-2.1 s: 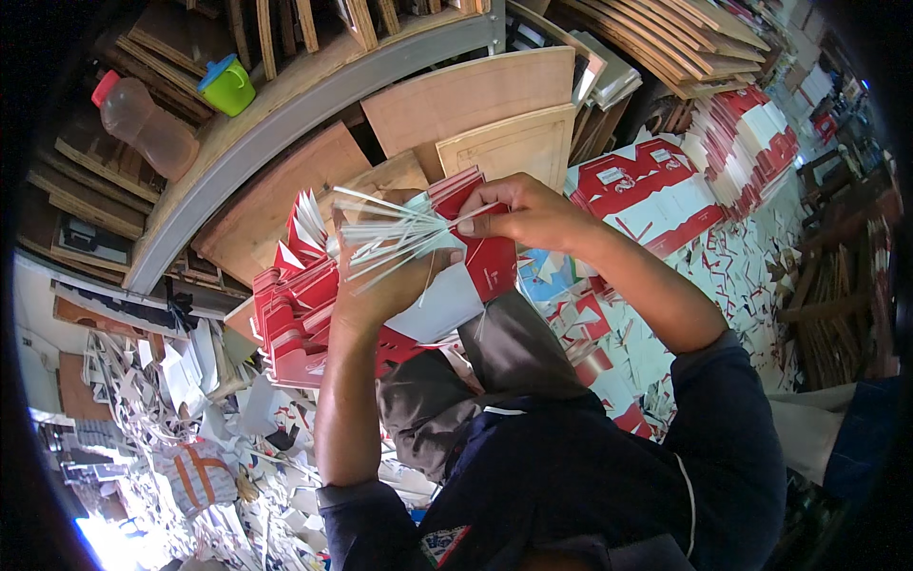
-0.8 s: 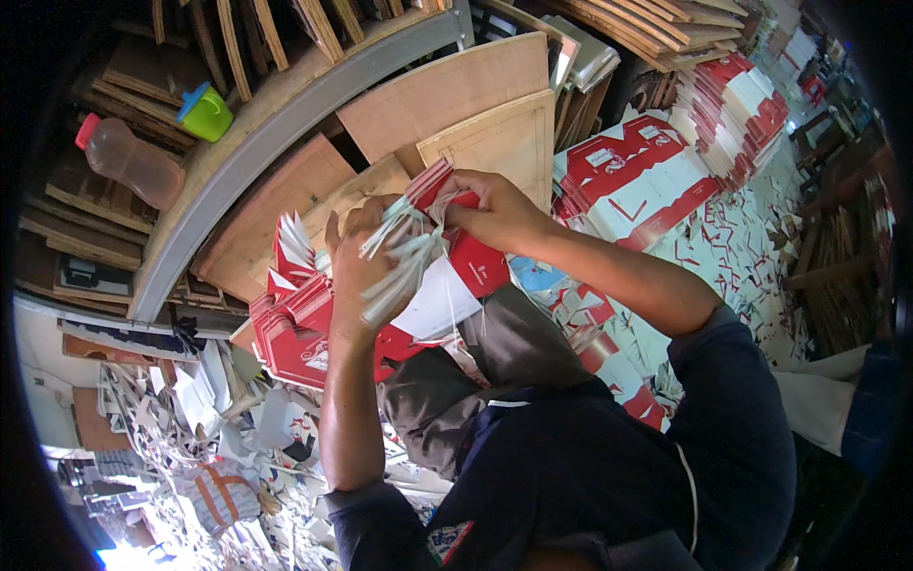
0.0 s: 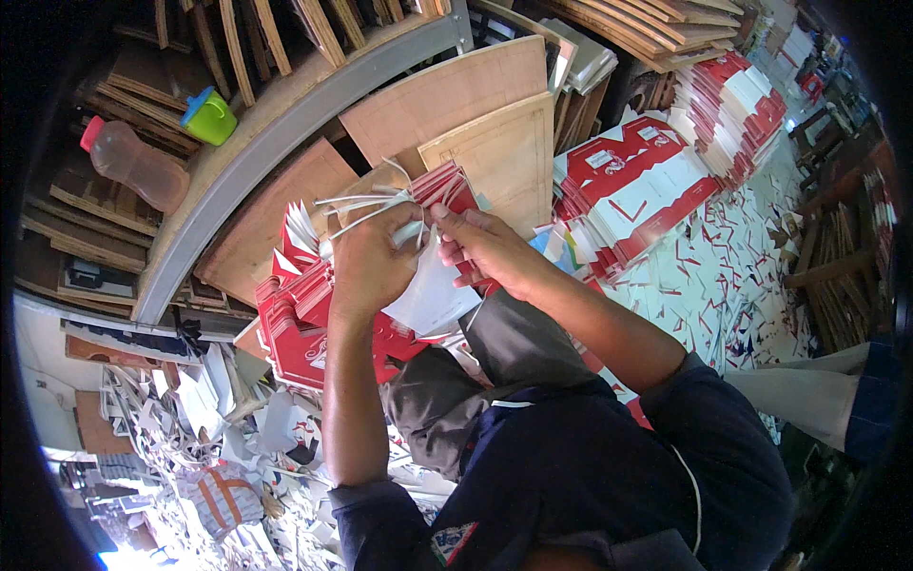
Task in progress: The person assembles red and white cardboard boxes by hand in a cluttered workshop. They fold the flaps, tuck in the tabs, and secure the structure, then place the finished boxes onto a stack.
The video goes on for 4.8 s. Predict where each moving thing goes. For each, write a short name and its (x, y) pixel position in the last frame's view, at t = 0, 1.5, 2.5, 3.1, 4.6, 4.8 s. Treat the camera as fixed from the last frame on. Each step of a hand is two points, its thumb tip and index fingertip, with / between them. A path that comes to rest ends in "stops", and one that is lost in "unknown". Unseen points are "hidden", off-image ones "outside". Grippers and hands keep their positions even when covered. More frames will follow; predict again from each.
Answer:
thick stack of red and white box blanks: (388, 290) (389, 286) (380, 293) (384, 294) (374, 294) (370, 295)
thin bunch of box blanks with plain white backs: hidden hidden hidden (410, 295) (434, 403) (450, 425)
large bunch of white cardboard strips: (421, 271) (475, 111) hidden hidden hidden hidden
small bunch of white cardboard strips: (368, 208) (380, 202) (376, 231) (381, 241) (377, 227) (376, 238)
left hand: (424, 238)/(424, 218) (452, 206)/(408, 210) (445, 264)/(401, 194) (397, 229)/(390, 203) (401, 238)/(393, 220) (402, 242)/(390, 225)
right hand: (433, 211)/(445, 246) (416, 119)/(424, 67) (455, 231)/(467, 157) (472, 233)/(487, 177) (548, 367)/(549, 342) (577, 431)/(565, 416)

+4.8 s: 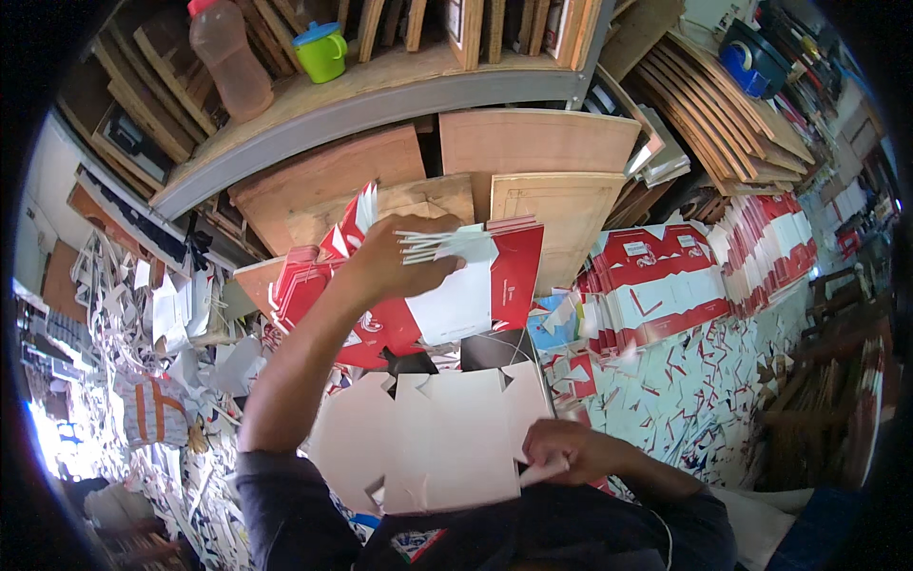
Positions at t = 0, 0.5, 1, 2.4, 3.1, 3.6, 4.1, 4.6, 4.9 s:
small bunch of white cardboard strips: (435, 244) (435, 253) (446, 284) (448, 240) (468, 260) (468, 229) (474, 214) (479, 214) (469, 227)
left hand: (459, 259)/(452, 238) (468, 278)/(457, 232) (454, 286)/(453, 252) (490, 264)/(487, 255) (490, 262)/(484, 251) (495, 267)/(484, 249) (498, 279)/(486, 256) (500, 289)/(491, 259) (487, 291)/(490, 260)
right hand: (543, 482)/(539, 466) (525, 302)/(552, 254) (517, 293)/(524, 273) (515, 279)/(516, 263) (523, 272)/(516, 258) (529, 253)/(521, 259) (540, 241)/(531, 255) (513, 269)/(521, 269) (512, 270)/(513, 266)

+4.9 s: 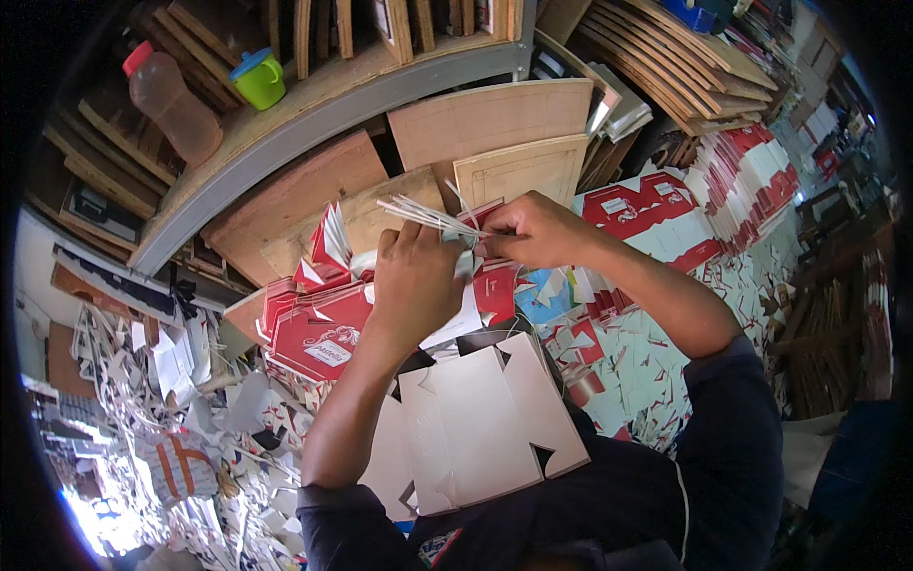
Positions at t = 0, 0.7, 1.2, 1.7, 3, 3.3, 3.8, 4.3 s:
small bunch of white cardboard strips: (435, 218) (528, 129) hidden hidden hidden hidden hidden hidden
bunch of pointed red and white offcuts: (327, 248) (329, 244) (322, 239) (330, 269) (333, 266) (333, 263) (339, 259) (346, 260)
left hand: (466, 278)/(463, 247) (459, 272)/(457, 246) (453, 272)/(450, 232) (462, 299)/(447, 209) (312, 353)/(288, 337) (314, 351)/(289, 336) (315, 351)/(292, 339) (318, 352)/(298, 346)
right hand: (487, 253)/(487, 248) (520, 156)/(512, 166) (576, 242)/(594, 204) (492, 282)/(491, 238) (488, 249)/(483, 211) (482, 245)/(487, 233) (485, 245)/(472, 230) (490, 248)/(474, 231)

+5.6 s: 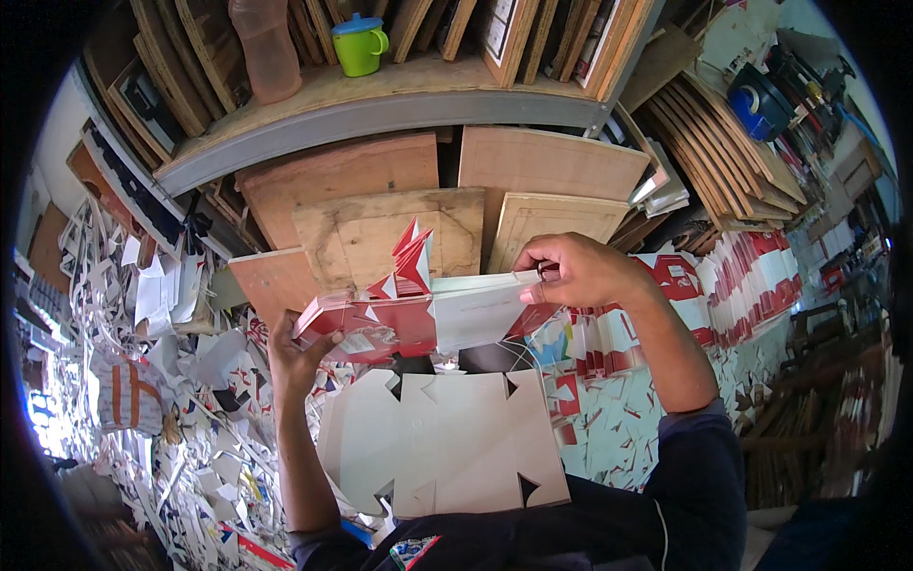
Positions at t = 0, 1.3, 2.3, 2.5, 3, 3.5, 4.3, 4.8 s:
thick stack of red and white box blanks: (431, 314) (436, 297) (431, 298) (435, 303) (438, 308) (436, 309) (415, 294) (432, 299)
bunch of pointed red and white offcuts: (412, 257) (392, 239) (386, 246) (394, 247) (394, 257) (394, 258) (354, 238) (361, 243)
left hand: (341, 334)/(315, 327) (334, 329)/(311, 321) (331, 335)/(309, 321) (332, 337)/(308, 319) (325, 336)/(298, 320) (322, 334)/(296, 319) (316, 330)/(290, 310) (314, 337)/(291, 306)
right hand: (531, 304)/(524, 279) (518, 234)/(521, 216) (519, 267)/(508, 223) (551, 264)/(536, 214) (543, 292)/(536, 265) (554, 257)/(553, 261) (594, 245)/(593, 236) (512, 307)/(507, 284)

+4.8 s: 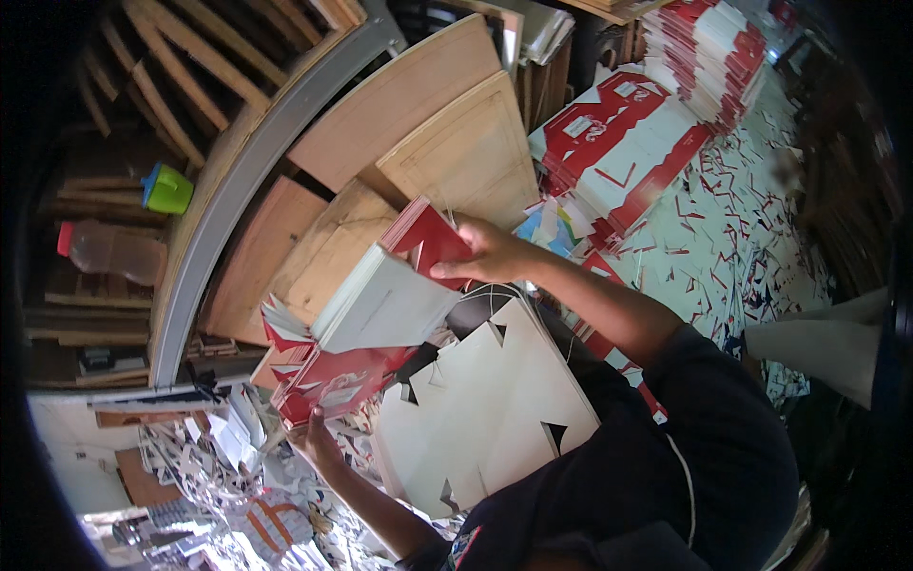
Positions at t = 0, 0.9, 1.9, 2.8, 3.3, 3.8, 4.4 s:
thick stack of red and white box blanks: (371, 317) (369, 319) (348, 347) (350, 333) (347, 342) (350, 336) (353, 334)
bunch of pointed red and white offcuts: (282, 325) (318, 266) hidden (294, 288) (282, 295) (284, 278) (295, 281)
left hand: (317, 409)/(290, 397) (319, 371)/(273, 357) (296, 364)/(295, 369) stops
right hand: (433, 276)/(424, 252) (458, 241)/(471, 218) (315, 351)/(303, 351) (263, 163)/(262, 171) (307, 325)/(285, 311) (253, 334)/(231, 311) (200, 303)/(201, 287)

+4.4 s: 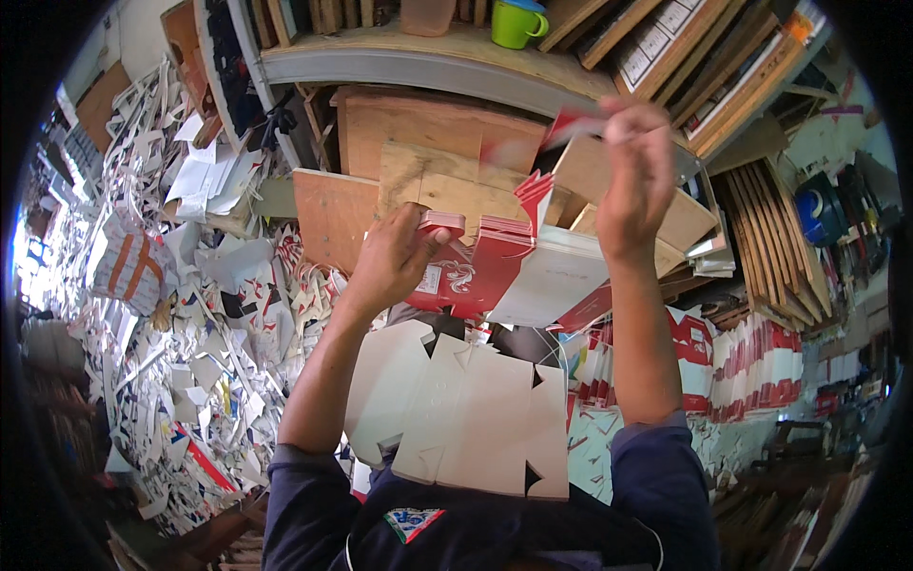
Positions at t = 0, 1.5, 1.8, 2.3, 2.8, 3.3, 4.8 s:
thick stack of red and white box blanks: (514, 271) (513, 277) (515, 275) (515, 274) (509, 272) (514, 270) (514, 290)
bunch of pointed red and white offcuts: (535, 197) (525, 201) (526, 200) (523, 200) (514, 197) (523, 195) (567, 88)
small bunch of red cardboard scraps: hidden (456, 228) (456, 227) (480, 223) (317, 128) hidden hidden
left hand: (443, 232)/(422, 228) (461, 250)/(458, 233) (460, 243)/(459, 226) (474, 231)/(478, 216) (311, 131)/(285, 108) (500, 247)/(491, 222) (502, 283)/(494, 264)
right hand: (572, 133)/(574, 127) (527, 262)/(535, 235) (526, 262)/(533, 234) (524, 263)/(532, 235) (518, 259)/(526, 237) (524, 244)/(533, 221) (546, 102)/(538, 120)

